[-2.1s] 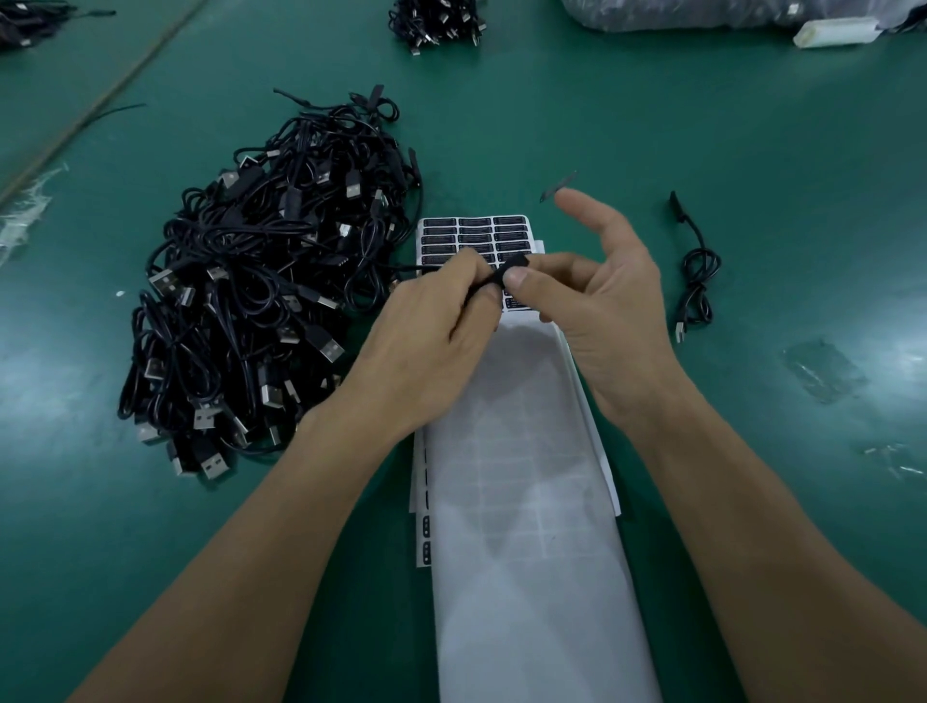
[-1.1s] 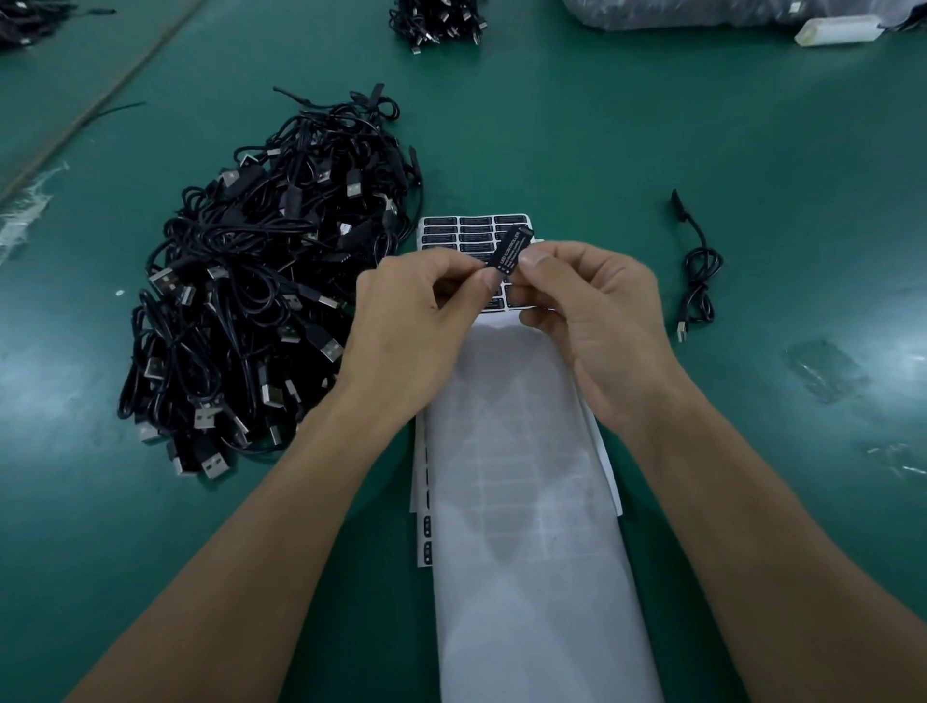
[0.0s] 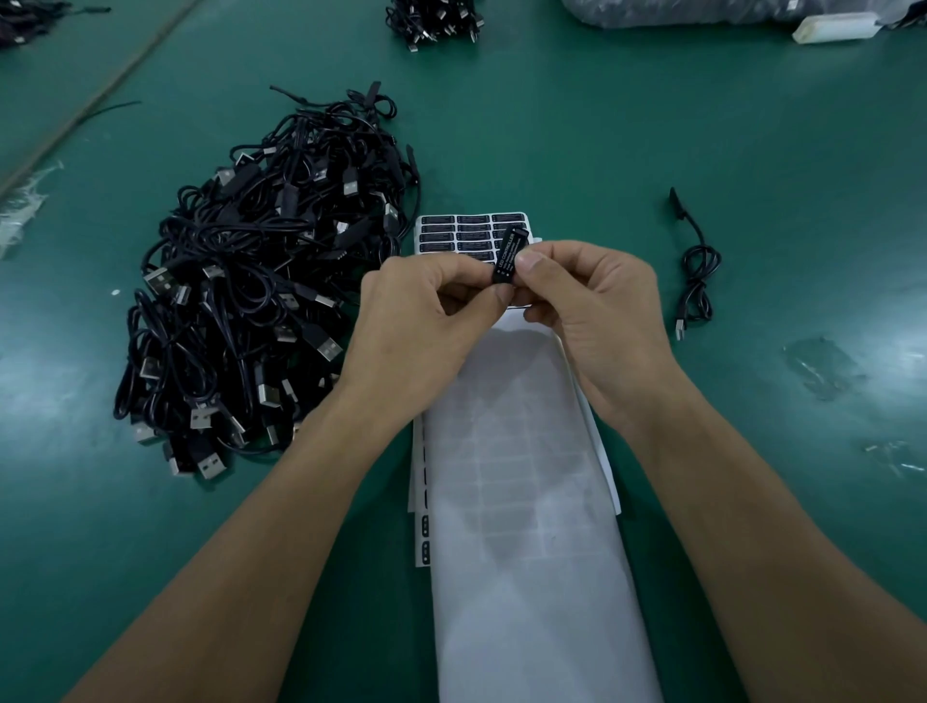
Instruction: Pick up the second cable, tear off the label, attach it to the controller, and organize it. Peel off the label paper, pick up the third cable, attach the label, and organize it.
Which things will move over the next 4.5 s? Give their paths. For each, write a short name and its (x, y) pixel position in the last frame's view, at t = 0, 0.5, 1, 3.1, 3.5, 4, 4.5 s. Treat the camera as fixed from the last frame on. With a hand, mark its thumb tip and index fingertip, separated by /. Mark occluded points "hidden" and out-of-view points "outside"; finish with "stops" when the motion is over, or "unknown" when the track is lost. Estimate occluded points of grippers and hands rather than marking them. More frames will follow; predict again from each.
black USB controller cable: (504, 264) (505, 263) (503, 266) (723, 174) (740, 297) stops
small black label sticker: (510, 254) (510, 253) (506, 255) (679, 132) hidden hidden hidden
white backing paper sheet: (530, 515) (530, 515) (530, 515) (530, 515) (530, 515) (529, 506) (684, 367)
left hand: (511, 284)/(524, 279) (502, 275)/(522, 279) (500, 276)/(514, 283) (405, 190)/(418, 215) (527, 354)/(478, 293) (525, 356)/(476, 313) (518, 329)/(498, 324)
right hand: (518, 259)/(511, 262) (519, 263)/(510, 267) (513, 264)/(507, 272) (737, 205)/(703, 233) (787, 158)/(764, 168) (502, 392)/(561, 339) (685, 272)/(711, 291)

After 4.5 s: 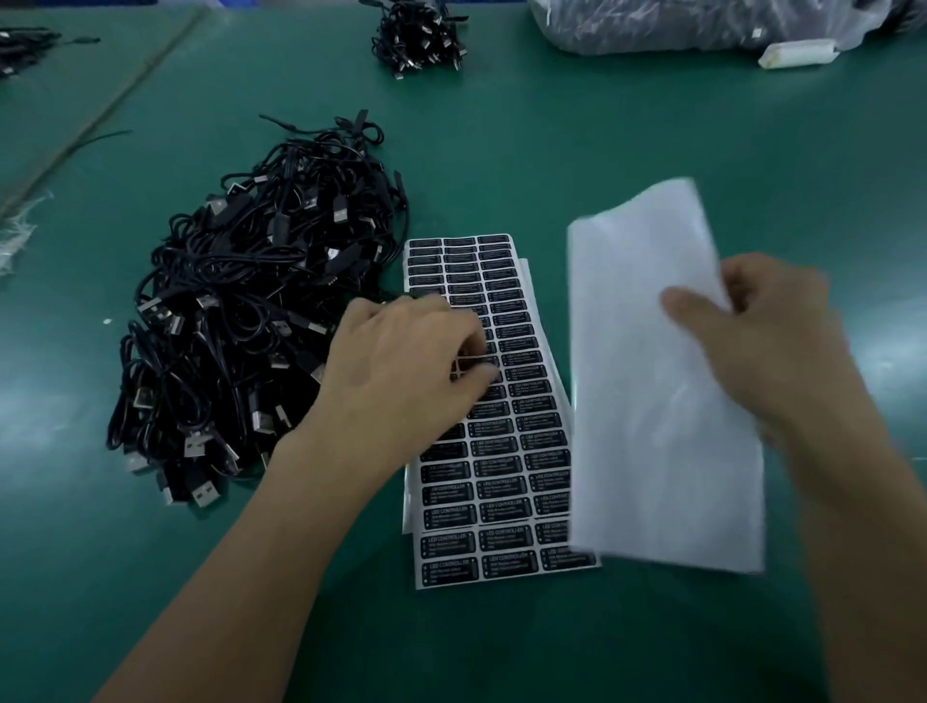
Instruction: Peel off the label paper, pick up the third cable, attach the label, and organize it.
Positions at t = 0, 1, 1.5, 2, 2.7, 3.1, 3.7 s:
white backing paper sheet: (662, 384) (708, 341) (702, 352) (621, 400) (601, 394) (587, 388) (585, 454)
sheet of black labels: (485, 370) (483, 345) (482, 352) (455, 317) (492, 369) (492, 369) (480, 351)
stack of black label sheets: (495, 486) (493, 524) (481, 524) (441, 493) (480, 523) (480, 523) (484, 514)
left hand: (504, 350)/(484, 345) (533, 464)/(562, 432) (579, 445)/(550, 434) (507, 325)/(476, 373) (412, 293)/(459, 306) (373, 297)/(414, 307) (343, 309)/(374, 309)
right hand: (660, 293)/(685, 310) (748, 274)/(758, 278) (735, 276)/(740, 283) (620, 314)/(633, 279) (564, 282)/(565, 281) (559, 316)/(566, 291) (497, 319)/(526, 343)

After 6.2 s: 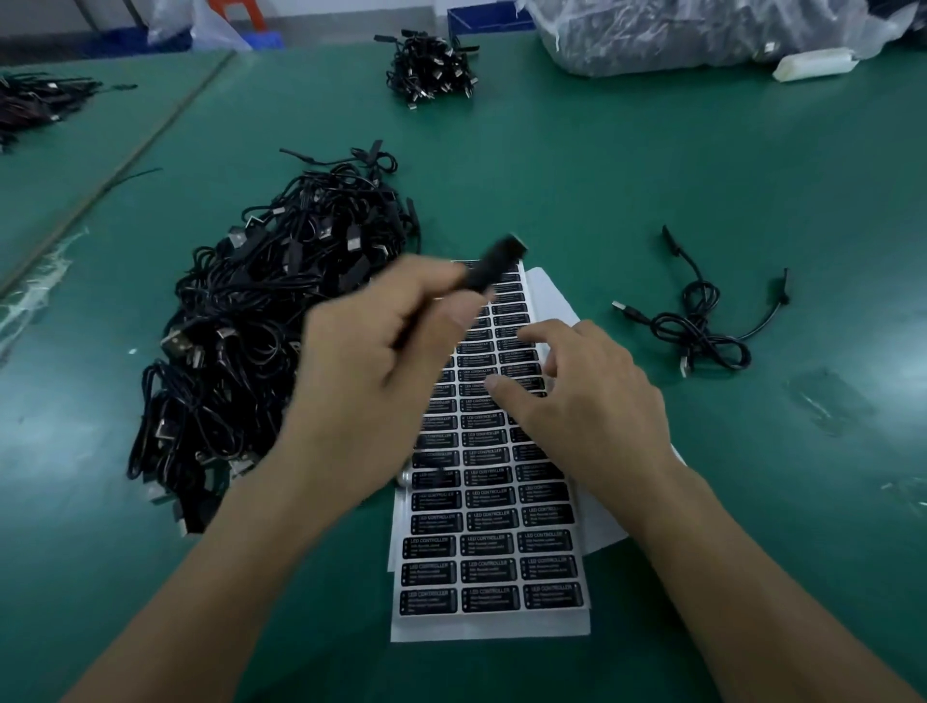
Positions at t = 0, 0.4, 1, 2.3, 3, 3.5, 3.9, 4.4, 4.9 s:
sheet of black labels: (482, 391) (482, 397) (501, 389) (488, 330) (474, 331) (474, 333) (473, 333) (492, 353) (489, 365)
black USB controller cable: (427, 362) (436, 441) (415, 378) (478, 380) (466, 389) (463, 391) (459, 388) (421, 413) (437, 420)
small black label sticker: hidden hidden hidden hidden (529, 397) (526, 398) (520, 403) (491, 368) (502, 373)
left hand: (459, 285)/(483, 290) (490, 356)/(495, 390) (414, 272)/(450, 293) (550, 408)/(519, 394) (540, 408)/(521, 412) (540, 398)/(516, 411) (500, 397)/(503, 419) (462, 355)/(455, 374) (475, 363)/(467, 384)
right hand: (486, 368)/(516, 327) (489, 392)/(532, 331) (510, 377)/(567, 327) (517, 364)/(535, 395) (521, 389)/(534, 412) (525, 401)/(522, 421) (526, 405)/(535, 424) (530, 452)/(564, 466) (484, 397)/(514, 358)

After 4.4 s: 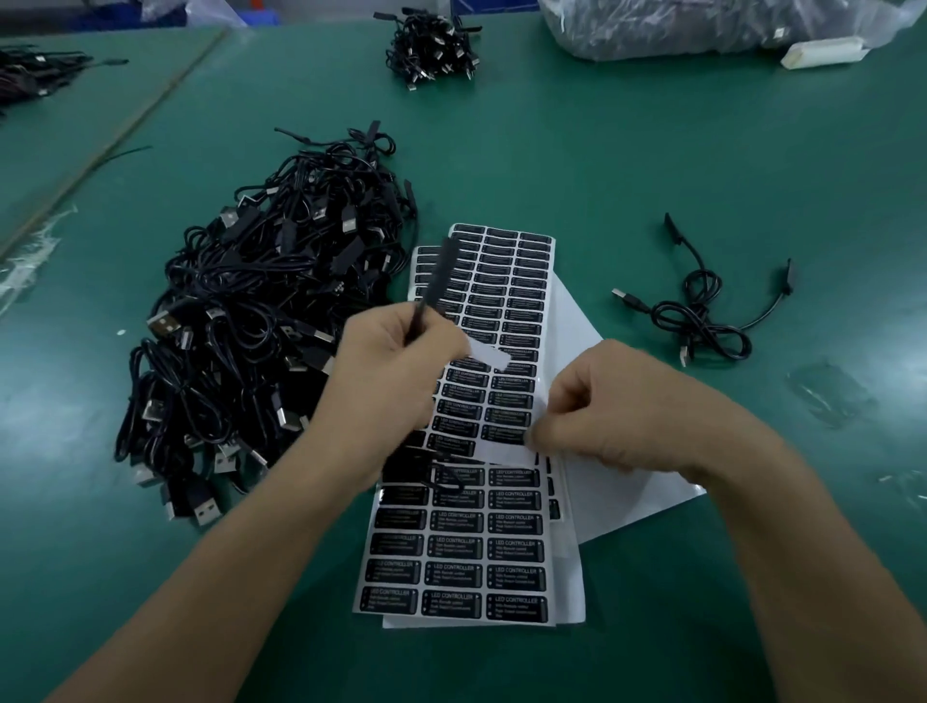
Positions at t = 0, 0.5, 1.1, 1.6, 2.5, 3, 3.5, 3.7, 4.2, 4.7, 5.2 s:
black USB controller cable: (416, 399) (432, 406) (436, 409) (451, 401) (436, 402) (450, 407) (454, 409) (455, 409) (458, 411) (464, 414) (468, 414)
small black label sticker: (488, 354) (499, 359) (519, 318) (548, 277) (543, 278) (514, 302) (508, 315) stops
left hand: (459, 340)/(451, 359) (472, 348)/(463, 369) (435, 291)/(475, 329) (472, 316)/(500, 314) (469, 314)/(476, 304) (495, 341)/(493, 331) (518, 354)/(510, 331) (514, 354)/(508, 336) (514, 356)/(505, 335) (523, 364)/(519, 321) (524, 367)/(519, 326)
right hand: (527, 440)/(561, 454) (481, 383)/(512, 344) (517, 324)/(512, 332) (529, 303)/(544, 294) (534, 291)/(547, 290) (516, 316)/(513, 312) (512, 320)/(512, 323) stops

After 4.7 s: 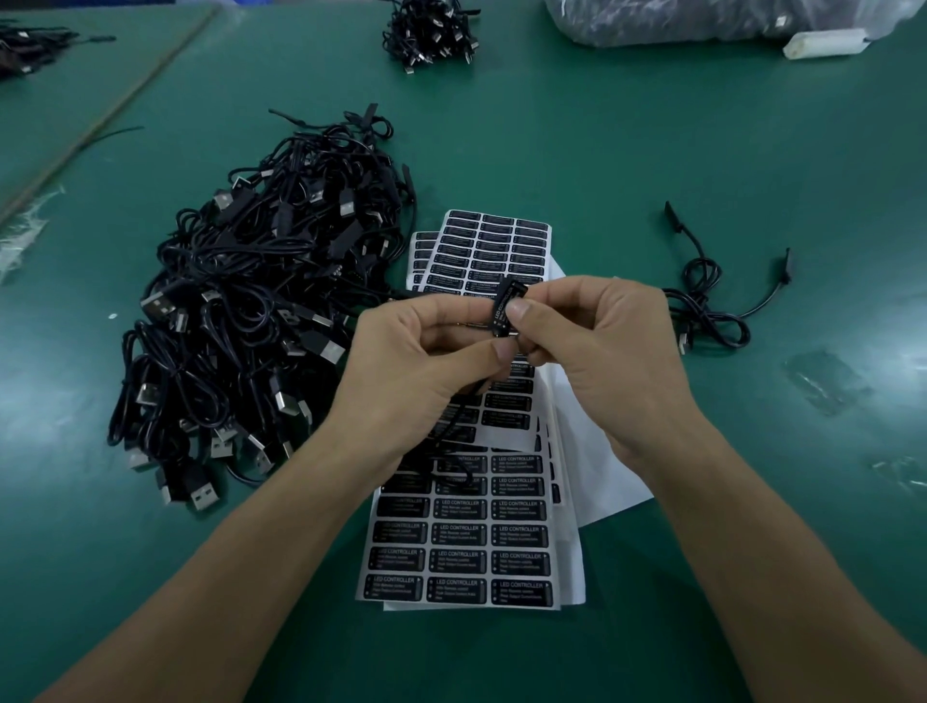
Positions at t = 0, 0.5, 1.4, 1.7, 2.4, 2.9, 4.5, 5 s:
black USB controller cable: (463, 399) (468, 398) (470, 400) (470, 401) (476, 397) (480, 397) (445, 352) (430, 326)
left hand: (524, 348)/(520, 305) (525, 351)/(520, 311) (523, 353)/(510, 315) (524, 348)/(511, 316) (506, 332)/(505, 321) (504, 335)/(504, 325) unknown
right hand: (508, 304)/(510, 309) (509, 303)/(512, 309) (507, 306)/(508, 310) (507, 303)/(507, 309) (502, 303)/(505, 304) (502, 306)/(503, 308) (418, 379)/(425, 303) (433, 333)/(427, 324)

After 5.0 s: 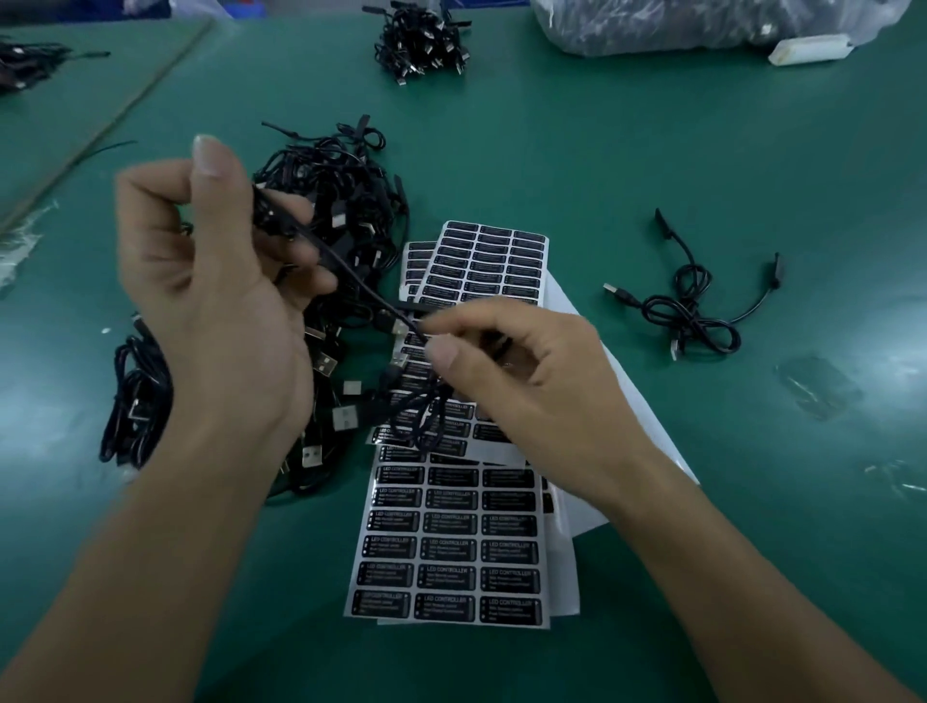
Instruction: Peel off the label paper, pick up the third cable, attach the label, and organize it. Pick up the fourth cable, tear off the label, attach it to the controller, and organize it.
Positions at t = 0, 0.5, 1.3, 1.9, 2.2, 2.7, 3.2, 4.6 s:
black USB controller cable: (417, 341) (593, 288) (703, 282) stops
black USB controller cable: hidden hidden hidden hidden hidden hidden (302, 200) (456, 195)
right hand: (423, 346)/(417, 337) (598, 255)/(593, 276) (582, 290)/(570, 299) (558, 318)/(545, 330) (553, 322)/(542, 335) (554, 324)/(544, 338) (551, 328)/(538, 341) (482, 389)/(495, 320)

